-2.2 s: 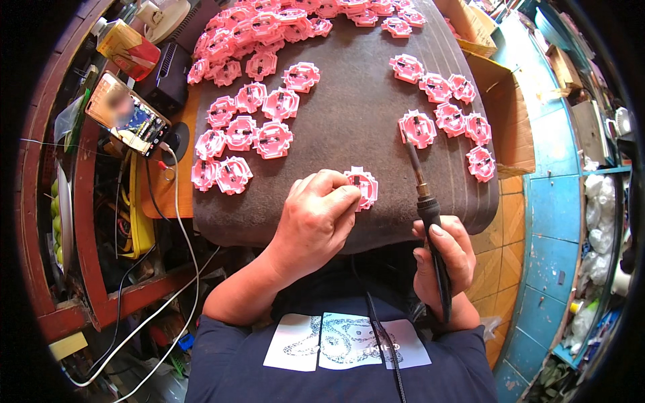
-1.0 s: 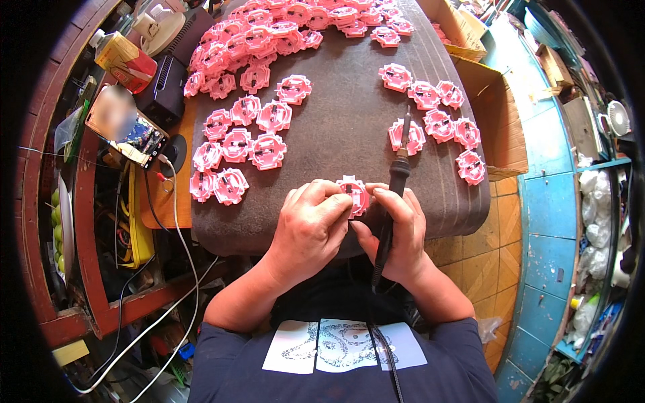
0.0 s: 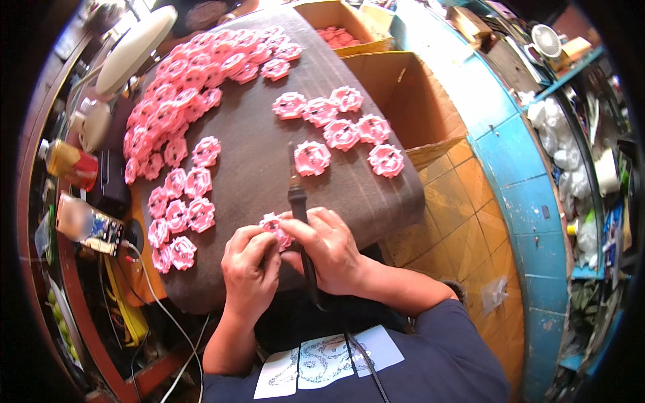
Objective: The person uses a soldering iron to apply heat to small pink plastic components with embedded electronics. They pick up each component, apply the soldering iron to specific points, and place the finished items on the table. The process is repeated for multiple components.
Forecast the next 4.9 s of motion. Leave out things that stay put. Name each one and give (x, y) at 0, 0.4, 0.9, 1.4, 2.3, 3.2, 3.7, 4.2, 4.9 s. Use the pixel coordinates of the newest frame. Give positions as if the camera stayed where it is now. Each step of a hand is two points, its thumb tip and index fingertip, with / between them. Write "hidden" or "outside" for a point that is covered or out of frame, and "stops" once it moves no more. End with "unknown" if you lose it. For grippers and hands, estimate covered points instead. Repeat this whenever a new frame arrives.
black soldering iron: (297, 198) (452, 166) (393, 145) (417, 181) (339, 158) (446, 130) (412, 155) (387, 164) (354, 175)
large open cardboard box: (408, 106) (408, 106) (401, 112) (422, 135) (426, 126) stops
pink plastic component: (275, 231) (269, 234) (259, 236) (265, 235) (307, 198) hidden hidden hidden hidden
pink plastic component: (207, 151) (207, 151) (207, 151) (207, 151) (207, 151) (207, 151) (207, 151) (296, 187) (295, 208)
left hand: (276, 249)/(273, 237) (263, 249)/(264, 244) (256, 249)/(256, 246) (261, 248)/(261, 245) (281, 234)/(278, 222) (355, 97)/(335, 75) (271, 153)/(256, 131) (308, 196)/(306, 183) (305, 230)/(303, 207)
right hand: (286, 252)/(278, 217) (430, 170)/(434, 161) (384, 163)/(380, 160) (410, 201)/(408, 199) (310, 219)/(316, 192) (403, 162)/(417, 152) (368, 197)/(381, 186) (342, 211)/(352, 195) (321, 224)/(318, 218)

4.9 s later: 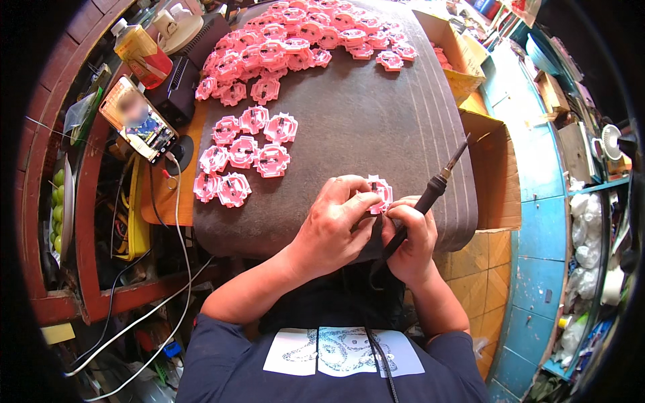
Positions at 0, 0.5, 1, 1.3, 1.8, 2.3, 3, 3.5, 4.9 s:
black soldering iron: (435, 188) (447, 185) (439, 201) (436, 199) (435, 225) (414, 247) (411, 248) (410, 248) (402, 163)
right hand: (384, 219)/(390, 213) (387, 216)/(400, 209) (379, 226)/(388, 215) (377, 223)/(388, 213) (421, 282)/(443, 239) (410, 268)/(420, 256) (408, 268)/(416, 258) (408, 268)/(415, 259) (376, 216)/(389, 179)

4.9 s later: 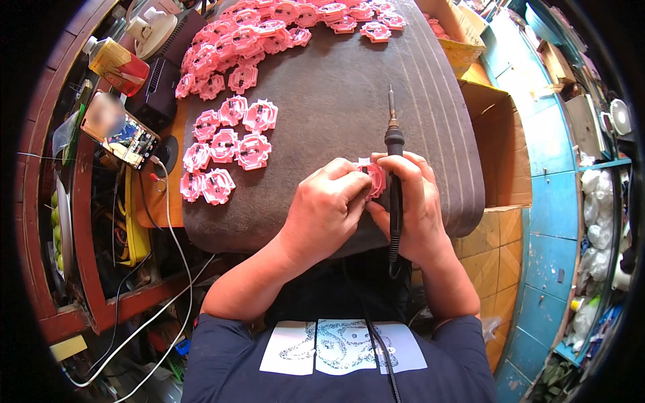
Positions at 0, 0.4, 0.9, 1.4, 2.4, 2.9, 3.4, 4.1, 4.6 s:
black soldering iron: (394, 141) (393, 141) (395, 142) (479, 132) (406, 172) (393, 168) (410, 166) (403, 187) (402, 248)
pink plastic component: (370, 177) (369, 177) (365, 180) (436, 146) stops
pink plastic component: (253, 151) (253, 151) (253, 151) (310, 166) (356, 186) stops
left hand: (364, 191)/(370, 180) (365, 191)/(371, 181) (312, 189)/(313, 168) (312, 194)/(314, 182) (352, 214)/(360, 200) (355, 209)/(363, 197) (357, 205)/(359, 195) (356, 204)/(358, 194) (353, 201)/(355, 194)
right hand: (371, 202)/(379, 160) (371, 199)/(380, 161) (367, 198)/(381, 160) (429, 168)/(455, 140) (377, 206)/(385, 198) (371, 208)/(377, 197) (376, 207)/(388, 192) (374, 228)/(386, 209) (404, 285)/(412, 253)

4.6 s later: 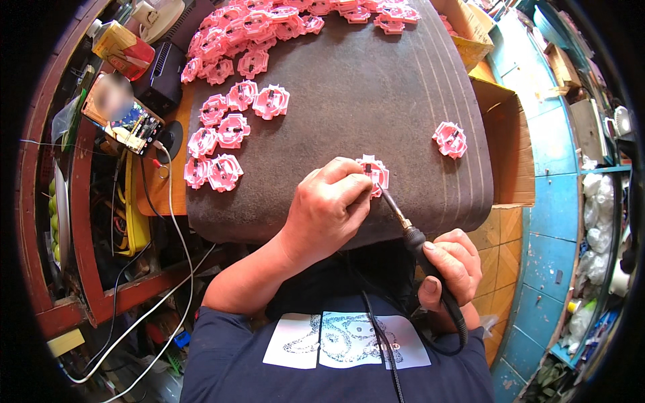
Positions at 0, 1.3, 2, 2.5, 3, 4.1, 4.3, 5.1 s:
black soldering iron: (415, 240) (421, 227) (449, 194) (405, 138) (402, 137) (416, 125) (450, 111) (410, 165)
pink plastic component: (371, 175) (372, 176) (372, 176) (373, 176) (373, 175) (385, 155) (420, 134) (421, 131)
pink plastic component: (271, 102) (271, 102) (271, 102) (271, 102) (271, 102) (273, 100) (280, 102) (369, 186)
left hand: (364, 192)/(368, 184) (366, 193)/(369, 186) (365, 193)/(369, 184) (368, 197)/(370, 186) (366, 194)/(370, 185) (289, 122)/(280, 97) (299, 123)/(290, 104) (363, 215)/(375, 189)
right hand: (417, 277)/(426, 245) (437, 247)/(436, 228) (429, 248)/(451, 209) (373, 203)/(385, 160) (371, 198)/(385, 158) (385, 175)/(397, 138) (420, 150)/(429, 119) (375, 207)/(388, 197)

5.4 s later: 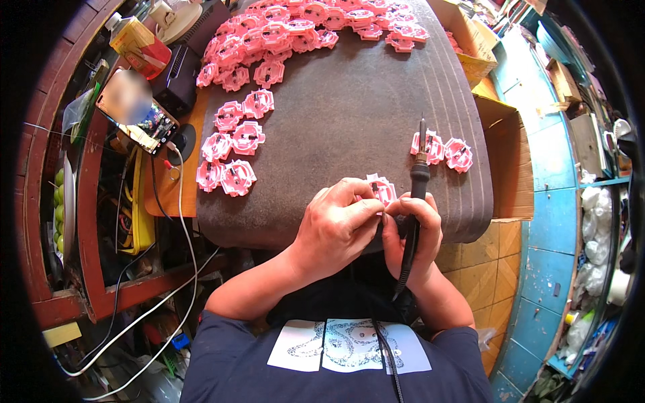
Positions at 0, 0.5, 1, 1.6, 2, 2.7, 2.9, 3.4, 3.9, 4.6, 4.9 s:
black soldering iron: (419, 174) (427, 177) (419, 188) (445, 207) (431, 242) (426, 244) (423, 246) (420, 247) (417, 249) (450, 204) (424, 174)
left hand: (372, 218)/(381, 206) (374, 213)/(379, 203) (375, 211)/(379, 202) stops
right hand: (387, 215)/(402, 201) (389, 215)/(406, 203) (384, 221)/(395, 214) (414, 260)/(434, 224) (433, 296)/(438, 247) (431, 285)/(433, 250) (428, 287)/(429, 253) (423, 285)/(424, 253) (418, 283)/(420, 256) (427, 237)/(439, 220) (384, 219)/(407, 188)

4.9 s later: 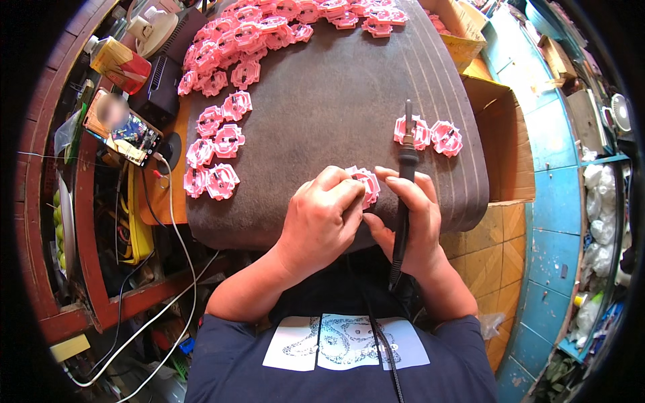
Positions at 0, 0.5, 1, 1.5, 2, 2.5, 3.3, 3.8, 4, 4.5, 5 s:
black soldering iron: (408, 161) (396, 158) (396, 160) (398, 141) (410, 164) (379, 166) (386, 185) (378, 178) (384, 176) (410, 215) (387, 242)
pink plastic component: (362, 186) (362, 186) (361, 186) (365, 167) (402, 138) stops
pink plastic component: (222, 180) (222, 180) (222, 180) (222, 180) (306, 185) (337, 185) stops
right hand: (371, 211)/(389, 178) (362, 212)/(377, 176) (364, 208)/(375, 178) (371, 184)/(377, 152) (373, 203)/(390, 176) (351, 206)/(356, 191) (354, 220)/(359, 212) (350, 217)/(352, 203) (353, 219)/(360, 202) (392, 295)/(412, 223) (392, 284)/(395, 249)

